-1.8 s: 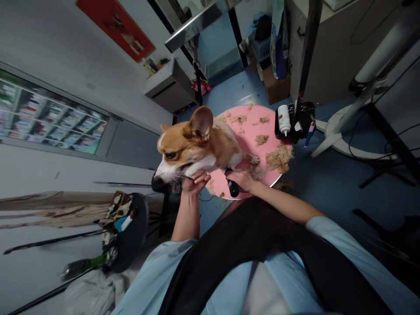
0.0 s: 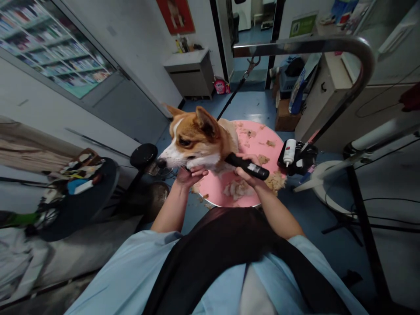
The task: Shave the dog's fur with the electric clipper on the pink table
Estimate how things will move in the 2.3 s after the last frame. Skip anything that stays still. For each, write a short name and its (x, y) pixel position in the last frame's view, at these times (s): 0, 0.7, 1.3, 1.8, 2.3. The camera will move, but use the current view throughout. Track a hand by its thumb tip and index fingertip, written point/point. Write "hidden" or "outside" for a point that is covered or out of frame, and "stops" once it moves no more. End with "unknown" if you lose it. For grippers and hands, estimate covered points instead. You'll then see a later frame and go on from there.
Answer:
black electric clipper: (249, 167) (246, 154) (248, 150) (245, 177) (223, 184)
left hand: (189, 148)/(192, 164) (200, 161)/(193, 164) unknown
right hand: (235, 170)/(239, 161) (236, 157)/(237, 150) (239, 153)/(241, 149) (235, 175)/(238, 169) (221, 179)/(220, 172)

